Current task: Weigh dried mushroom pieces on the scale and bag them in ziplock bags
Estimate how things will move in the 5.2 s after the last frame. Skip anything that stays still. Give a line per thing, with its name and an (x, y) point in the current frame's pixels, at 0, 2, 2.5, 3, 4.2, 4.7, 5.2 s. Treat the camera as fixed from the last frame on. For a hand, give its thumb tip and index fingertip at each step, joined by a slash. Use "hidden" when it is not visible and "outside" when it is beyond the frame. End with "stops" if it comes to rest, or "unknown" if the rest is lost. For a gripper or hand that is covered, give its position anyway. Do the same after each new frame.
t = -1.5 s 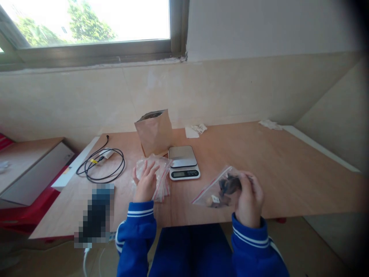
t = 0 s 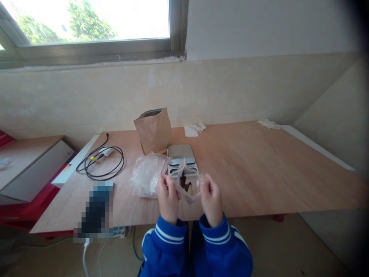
clear ziplock bag: (186, 183) (161, 169) (164, 170) (167, 171) (160, 163) stops
handful of dried mushroom pieces: (185, 183) (159, 168) (162, 166) (165, 167) (161, 119) (147, 113) (151, 117)
left hand: (171, 175)/(172, 186) (155, 163)/(162, 165) unknown
right hand: (201, 178)/(200, 187) (154, 176)/(152, 168) (158, 171)/(157, 165) (160, 174)/(157, 167) (160, 118)/(162, 112) (142, 115)/(142, 108) (149, 117)/(145, 113)

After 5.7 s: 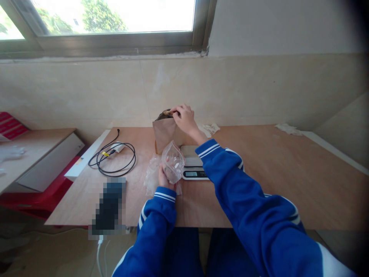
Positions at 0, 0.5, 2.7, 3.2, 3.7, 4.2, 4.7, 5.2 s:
clear ziplock bag: (172, 163) (172, 163) hidden (171, 164) (184, 166) (190, 169) (174, 172) (174, 172)
right hand: (175, 112)/(171, 113) (166, 116)/(166, 115) (171, 112)/(162, 109) (170, 113)/(168, 116) (187, 150)/(185, 150) (197, 152)/(192, 155) (213, 162)/(208, 162) (204, 161)/(198, 156)

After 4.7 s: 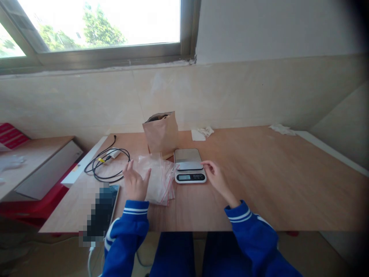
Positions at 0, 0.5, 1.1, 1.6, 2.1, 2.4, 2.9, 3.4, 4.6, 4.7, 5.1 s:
tan dried mushroom piece: hidden hidden hidden hidden hidden hidden hidden hidden (165, 105) (169, 100) (191, 158)
left hand: (150, 168)/(135, 160) (169, 178)/(169, 168) (168, 178)/(167, 166) (155, 175)/(154, 164) (162, 179)/(156, 165) (149, 140)/(149, 130) (158, 120)/(158, 119) (167, 116)/(158, 120) (168, 106)/(166, 100) (174, 107)/(173, 99) (193, 157)/(190, 150)
right hand: (205, 165)/(200, 165) (197, 165)/(191, 160) (178, 166)/(177, 166) (165, 190)/(163, 178) (192, 166)/(189, 163) (207, 159)/(203, 157) (208, 161)/(204, 158) (216, 160)/(212, 158) (213, 159)/(209, 158) stops

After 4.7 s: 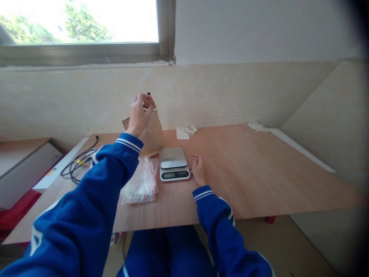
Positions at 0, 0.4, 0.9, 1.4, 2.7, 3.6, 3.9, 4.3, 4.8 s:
tan dried mushroom piece: (147, 101) (174, 157) stops
dark wedge-shaped mushroom piece: hidden hidden hidden hidden hidden hidden (154, 105) (184, 155) (189, 158)
dark round mushroom piece: hidden hidden hidden hidden hidden hidden (149, 111) (177, 160) (181, 164)
left hand: (152, 107)/(152, 100) (175, 156)/(173, 150) (159, 133)/(159, 125) (145, 117)/(146, 122) (148, 120)/(148, 125) (147, 120)/(151, 119) (150, 111)/(155, 108) (176, 159)/(176, 155) (180, 165)/(181, 159)

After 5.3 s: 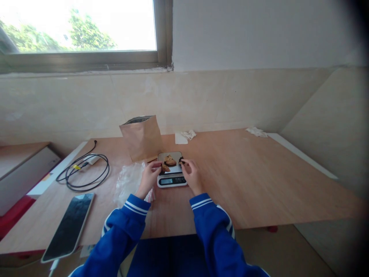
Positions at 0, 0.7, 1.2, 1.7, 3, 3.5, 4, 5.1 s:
dark round mushroom piece: (164, 168) (166, 169) (166, 169) (166, 169) (170, 173) (197, 159) stops
left hand: (162, 167)/(162, 164) (162, 166)/(162, 161) (151, 163)/(153, 163) (142, 169)/(145, 168) (148, 129)/(146, 131) unknown
right hand: (183, 166)/(181, 161) (188, 163)/(185, 161) (188, 163)/(183, 165) (193, 163)/(188, 165) (170, 174)/(169, 173) (199, 159)/(199, 162) stops

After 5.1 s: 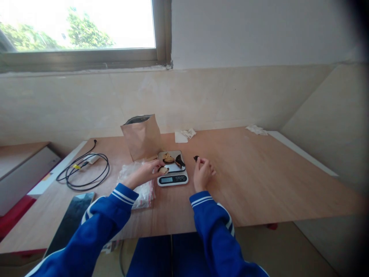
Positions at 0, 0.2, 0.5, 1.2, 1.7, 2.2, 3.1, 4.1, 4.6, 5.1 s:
clear ziplock bag: (140, 189) (140, 189) (140, 189) (140, 189) (140, 189) (140, 189) (133, 180) (126, 180) stops
dark round mushroom piece: (196, 158) (196, 158) (195, 159) (193, 161) (193, 165) (195, 164) (195, 166) (193, 165) (194, 165) (192, 159)
left hand: (165, 172)/(166, 167) (166, 171)/(169, 167) (164, 168)/(167, 163) (143, 173)/(143, 171) (139, 174)/(141, 172) (141, 178)/(141, 174) (135, 179)/(138, 174) (149, 156)/(152, 153) (165, 157)/(164, 155) (165, 154)/(163, 152)
right hand: (200, 158)/(199, 162) (200, 158)/(199, 161) (200, 158)/(199, 162) (198, 160)/(199, 162) (195, 162)/(195, 164) (196, 165)/(196, 163) (193, 164)/(196, 163) (193, 167)/(195, 163) (193, 165)/(196, 161) (195, 160)/(195, 160)

